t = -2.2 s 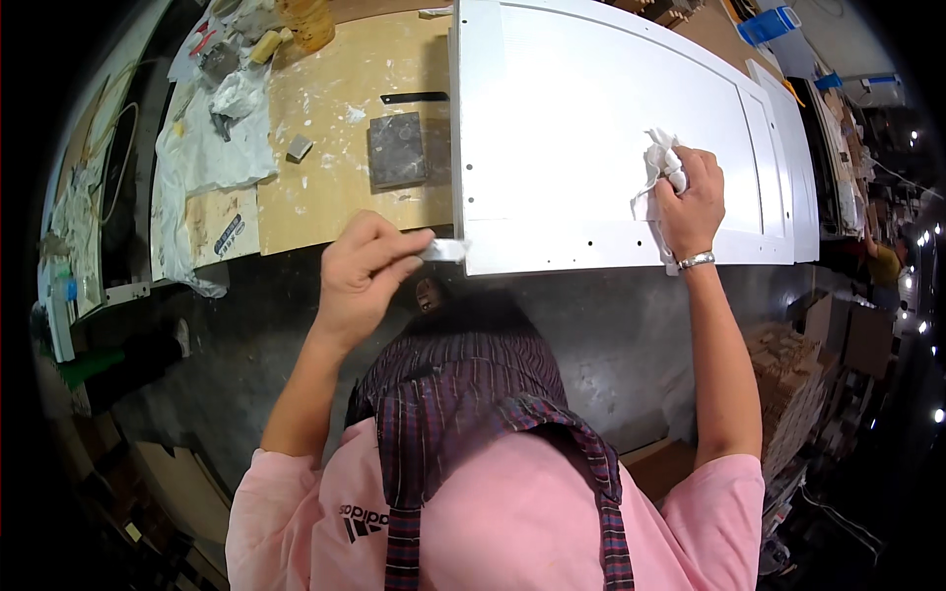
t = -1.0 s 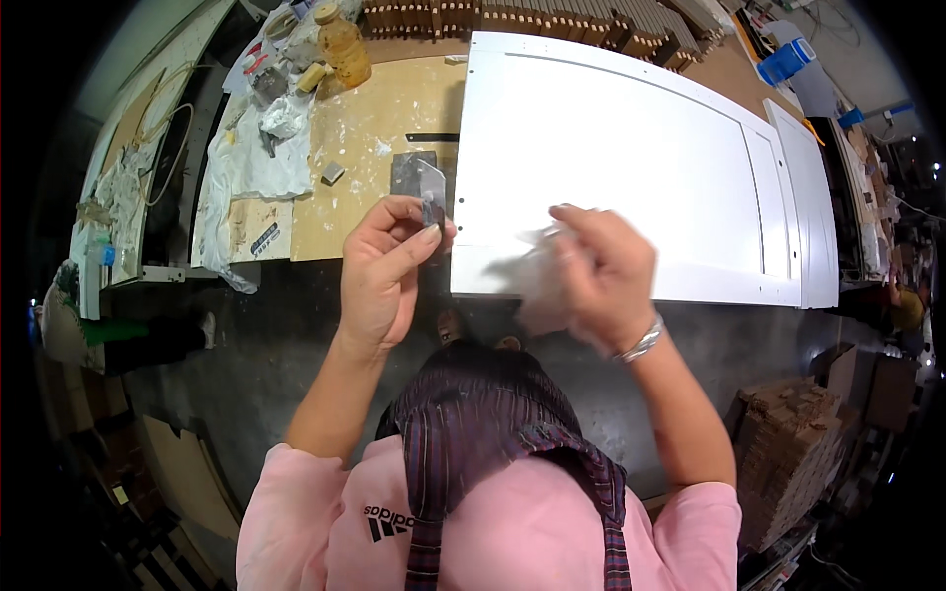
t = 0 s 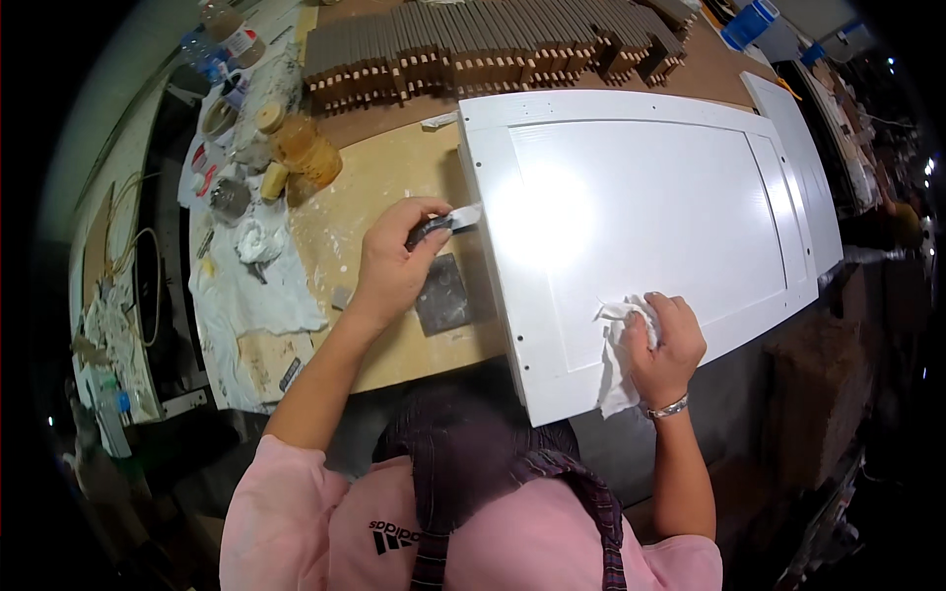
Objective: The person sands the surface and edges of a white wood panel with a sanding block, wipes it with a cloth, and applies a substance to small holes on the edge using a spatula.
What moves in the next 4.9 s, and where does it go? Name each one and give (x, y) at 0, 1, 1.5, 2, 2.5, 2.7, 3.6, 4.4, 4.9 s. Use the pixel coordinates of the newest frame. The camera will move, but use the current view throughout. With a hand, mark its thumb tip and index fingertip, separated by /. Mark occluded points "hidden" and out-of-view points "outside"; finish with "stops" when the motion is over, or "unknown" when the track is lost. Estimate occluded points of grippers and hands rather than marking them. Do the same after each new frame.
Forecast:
metal blade spatula with dark grip: (446, 223) (447, 221) (455, 201) (457, 179) (459, 171) (455, 171) (454, 139) (443, 179) (465, 163)
left hand: (440, 232)/(441, 212) (444, 229)/(445, 213) (452, 208)/(453, 193) (453, 187)/(454, 176) (454, 179)/(455, 164) (451, 176)/(452, 163) (450, 147)/(452, 136) (446, 180)/(447, 169) (453, 171)/(455, 156)

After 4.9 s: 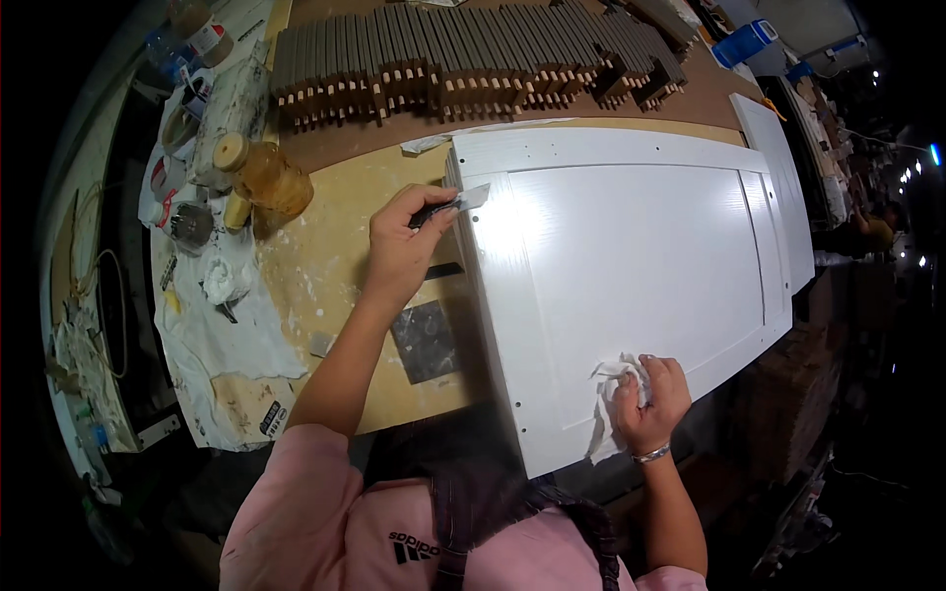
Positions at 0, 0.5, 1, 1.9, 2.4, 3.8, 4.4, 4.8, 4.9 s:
metal blade spatula with dark grip: (455, 204) (457, 252) (444, 282) (461, 282) (469, 306) (662, 335) (662, 322) (656, 313) (660, 314)
white cloth: (615, 399) (615, 398) (615, 396) (612, 394) (614, 396) (423, 170) (453, 343) (418, 335) (374, 368)
left hand: (442, 213)/(444, 196) (449, 255)/(451, 239) (443, 290)/(442, 273) (434, 287)/(450, 276) (455, 317)/(465, 311) (444, 207)/(461, 183) (498, 406)/(512, 388) (456, 411)/(466, 398) (424, 443)/(435, 435)

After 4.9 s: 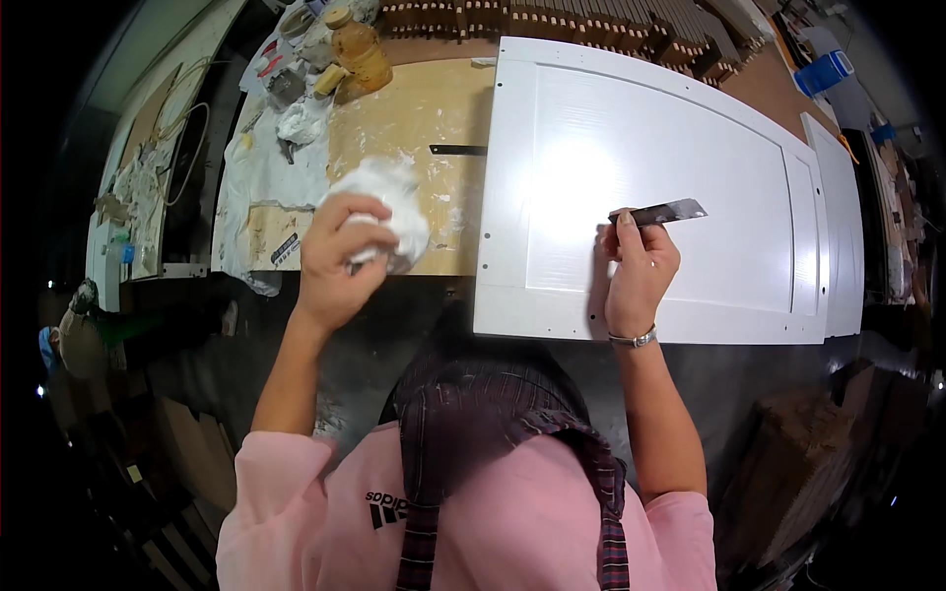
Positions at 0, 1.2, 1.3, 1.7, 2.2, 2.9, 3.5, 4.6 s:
metal blade spatula with dark grip: (659, 213) (628, 200) (629, 199) (620, 196) (628, 191) (595, 218) (300, 321) (197, 335)
white cloth: (383, 211) (488, 236) (489, 240) (464, 228) (396, 242) (406, 170) stops
left hand: (389, 262)/(400, 250) (547, 258)/(541, 205) (597, 268)/(611, 228) (506, 266)/(531, 248) (434, 287)/(438, 271) (515, 243)/(525, 213) (304, 335)/(310, 332) (199, 347)/(202, 341)
right hand: (623, 214)/(610, 218) (595, 212)/(585, 225) (586, 216)/(587, 225) (586, 213)/(584, 229) (589, 211)/(587, 227) (559, 246)/(561, 261) (405, 343)/(415, 339) (344, 218)/(342, 213)

